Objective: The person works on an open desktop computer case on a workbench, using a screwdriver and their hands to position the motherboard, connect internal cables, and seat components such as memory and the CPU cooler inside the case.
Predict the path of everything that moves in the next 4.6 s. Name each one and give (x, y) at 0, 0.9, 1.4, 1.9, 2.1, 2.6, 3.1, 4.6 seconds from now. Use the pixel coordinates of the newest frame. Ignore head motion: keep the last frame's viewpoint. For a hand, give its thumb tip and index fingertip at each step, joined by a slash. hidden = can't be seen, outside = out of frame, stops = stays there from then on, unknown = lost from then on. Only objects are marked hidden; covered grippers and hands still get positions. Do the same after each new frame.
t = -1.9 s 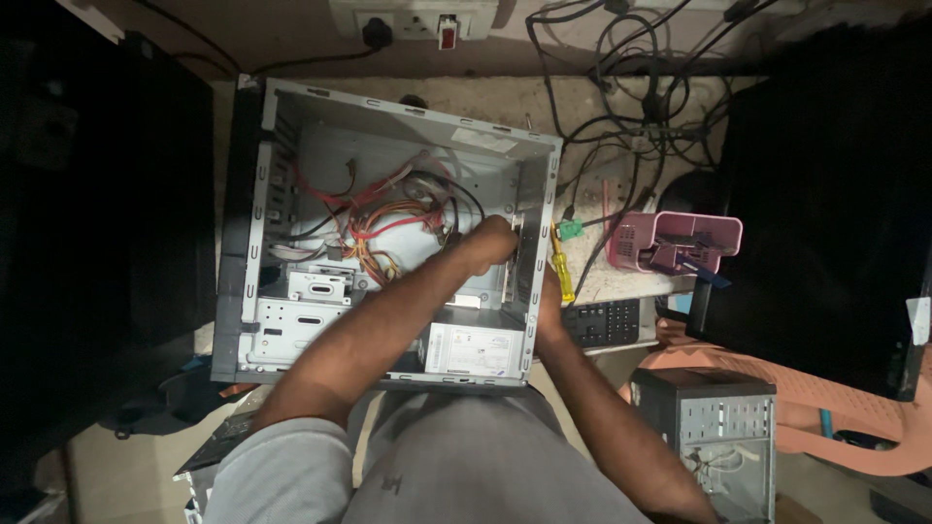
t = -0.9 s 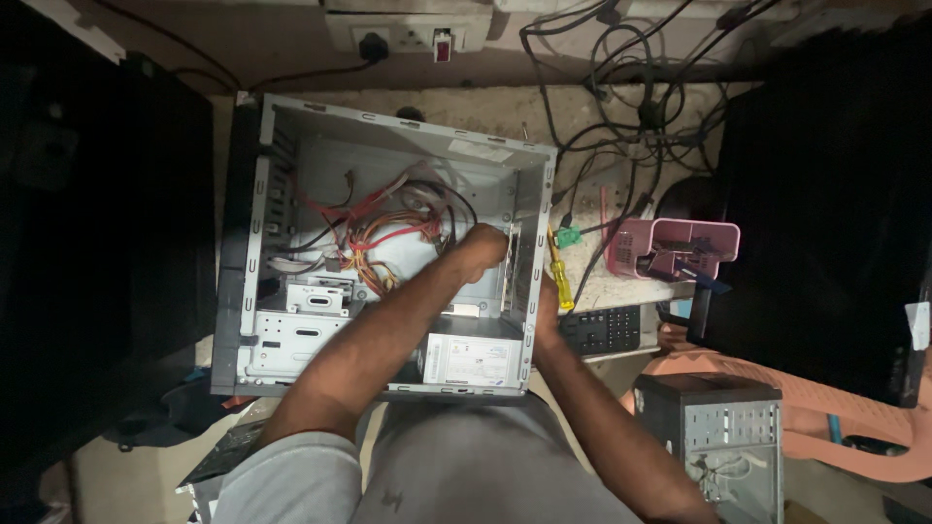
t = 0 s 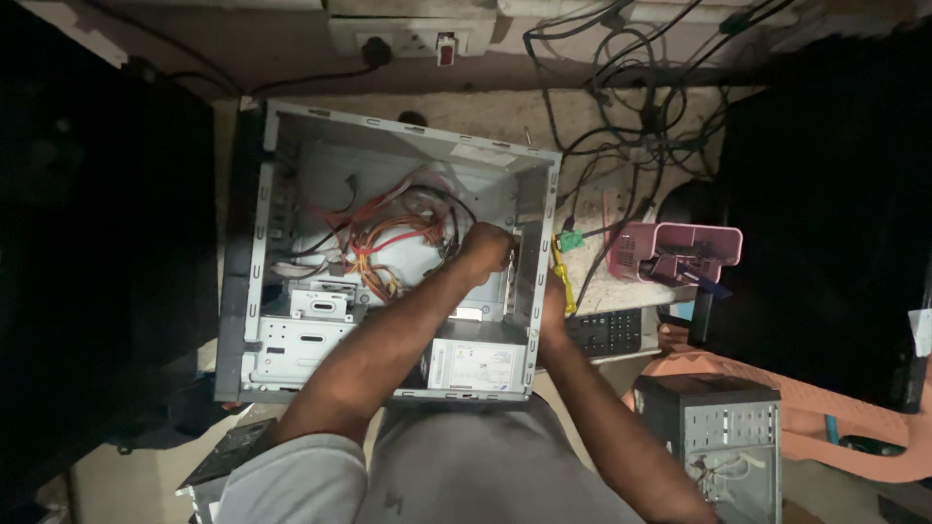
metal I/O shield plate: (513, 277) (504, 278) (492, 286) (481, 294) (478, 291) (478, 292) (476, 288) (472, 296)
left hand: (501, 253)/(507, 246) (526, 228)/(530, 243) (490, 247)/(502, 259) (471, 244)/(483, 257) (473, 252)/(480, 262) (469, 252)/(475, 262) (480, 259)/(483, 267) (464, 252)/(473, 272)
right hand: (519, 278)/(519, 273) (549, 291)/(526, 281) (526, 265)/(497, 256) (519, 280)/(486, 269) (516, 279)/(485, 267) (516, 279)/(486, 265) (513, 271)/(481, 260) (509, 284)/(477, 276)

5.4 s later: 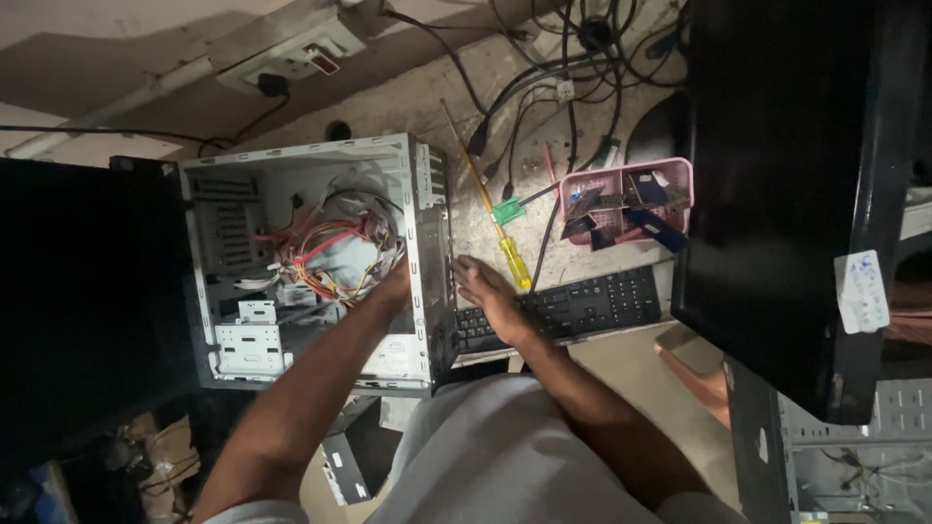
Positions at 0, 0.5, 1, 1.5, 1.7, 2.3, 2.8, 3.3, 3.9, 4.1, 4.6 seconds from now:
metal I/O shield plate: (449, 277) (447, 268) (449, 272) (450, 256) (447, 251) hidden hidden hidden hidden hidden hidden
left hand: (437, 242)/(451, 231) (440, 235)/(458, 239) (444, 245)/(458, 251) (443, 257)/(456, 258) (444, 242)/(460, 247) (466, 262)/(478, 260) (485, 204)/(495, 214) (450, 164)/(454, 174) outside outside outside
right hand: (473, 271)/(462, 259) (471, 254)/(461, 236) (453, 258)/(459, 239) (438, 265)/(461, 213) (437, 267)/(462, 213) (456, 263)/(474, 230) (485, 237)/(486, 212) (485, 201)/(486, 179) (384, 280)/(369, 253) (394, 284)/(378, 254) (416, 289)/(401, 261)

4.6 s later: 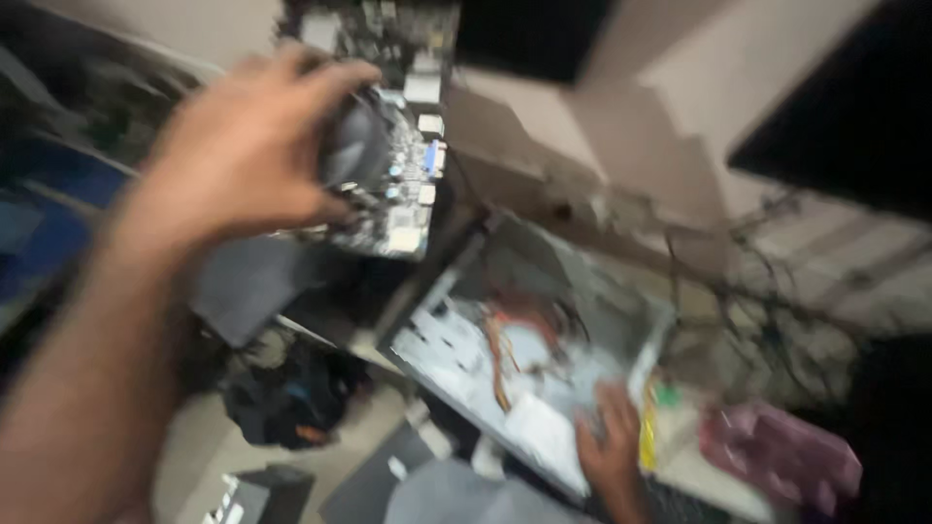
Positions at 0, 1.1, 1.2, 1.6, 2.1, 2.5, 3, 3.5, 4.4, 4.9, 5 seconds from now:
motherboard with CPU cooler: (371, 131) (421, 358) (407, 360) (426, 345) (457, 326) (509, 312) (580, 347) (577, 358) (586, 374) (575, 368) (576, 369)
bundle of colored internal cables: (517, 332) (519, 333) (507, 327) (505, 370) (496, 347) (489, 328) (480, 305) (491, 301) stops
left hand: (335, 227)/(361, 83) (399, 452)/(415, 329) (387, 453)/(400, 331) (395, 432)/(422, 312) (435, 403)/(461, 297) (474, 379)/(515, 283) (551, 383)/(598, 320) (559, 374)/(597, 317) (555, 397)/(586, 356) (554, 399)/(582, 363) (558, 404)/(583, 370)
right hand: (581, 418)/(597, 390) (530, 328)/(555, 291) (523, 308)/(540, 279) (472, 290)/(470, 275) (514, 328)/(513, 314) (483, 377)/(483, 351) (472, 403)/(469, 386) (456, 415)/(464, 371) (541, 434)/(540, 411) (618, 421)/(640, 403) (621, 423)/(639, 403)

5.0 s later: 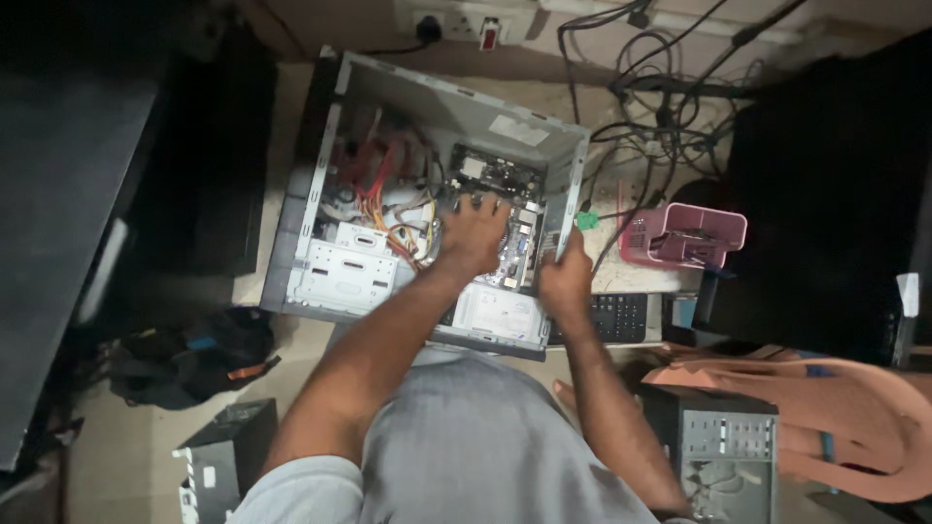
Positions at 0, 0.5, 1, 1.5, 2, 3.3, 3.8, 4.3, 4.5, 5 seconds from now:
motherboard with CPU cooler: (492, 213) (506, 202) (507, 203) (510, 206) stops
left hand: (485, 254)/(500, 212) (515, 246)/(526, 200) (521, 239)/(530, 203) (525, 233)/(533, 205) (532, 247)/(537, 209) (538, 229)/(540, 215) stops
right hand: (550, 253)/(562, 226) (568, 237)/(576, 206) (569, 239)/(578, 204) (570, 239)/(580, 206) (569, 238)/(580, 206) (575, 247)/(580, 218) stops

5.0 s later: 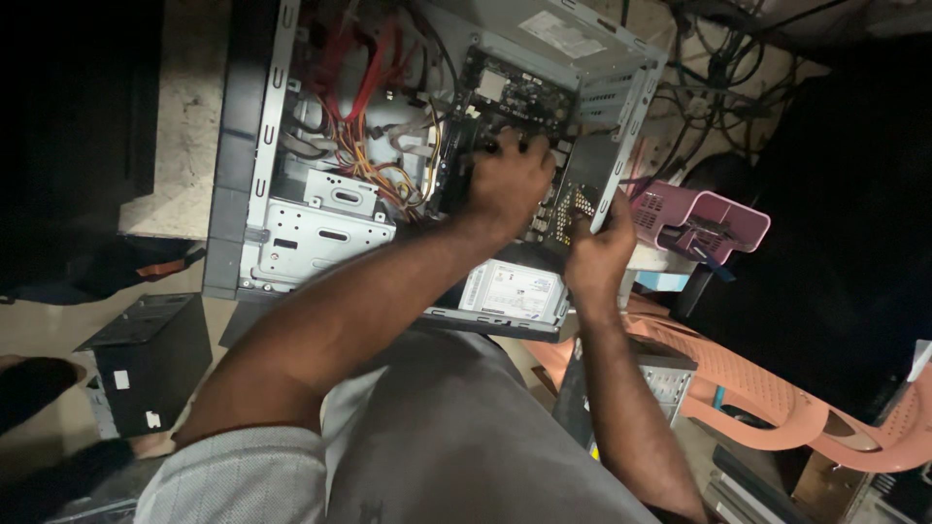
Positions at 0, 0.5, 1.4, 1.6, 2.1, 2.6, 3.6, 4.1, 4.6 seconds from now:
left hand: (534, 178)/(539, 159) (533, 175)/(540, 156) (529, 183)/(531, 154) (529, 181)/(530, 155) (529, 191)/(532, 170) (529, 193)/(529, 175) (522, 188)/(524, 169) (527, 179)/(528, 152) (512, 203)/(525, 155)
right hand: (577, 213)/(588, 185) (576, 218)/(591, 188) (576, 216)/(592, 183) (579, 220)/(593, 186) (578, 218)/(591, 186) (578, 216)/(592, 182) (575, 215)/(587, 182) (587, 194)/(596, 177) (586, 173)/(582, 164)

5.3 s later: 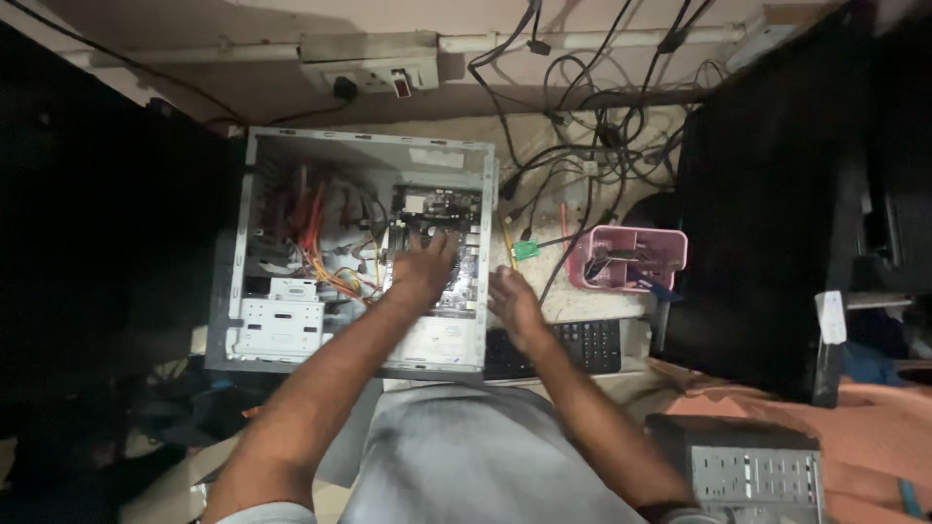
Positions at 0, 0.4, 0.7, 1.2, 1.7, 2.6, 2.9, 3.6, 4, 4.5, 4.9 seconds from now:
motherboard with CPU cooler: (437, 245) (420, 245) (412, 245) (407, 244) stops
left hand: (446, 271)/(455, 233) (438, 278)/(439, 233) (436, 281)/(434, 238) (428, 284)/(427, 240) (430, 282)/(426, 242) (431, 282)/(429, 239) (432, 280)/(428, 240) (429, 286)/(423, 249) (428, 291)/(423, 248) (418, 287)/(418, 247) (424, 283)/(422, 247)
right hand: (508, 272)/(496, 267) (475, 298)/(473, 272) (473, 310)/(471, 277) (463, 309)/(464, 289) (463, 301)/(463, 291) (465, 314)/(463, 273) (475, 316)/(461, 281) (459, 305)/(458, 279) (457, 306)/(458, 279) (463, 273)/(470, 247) (474, 226)/(474, 214)

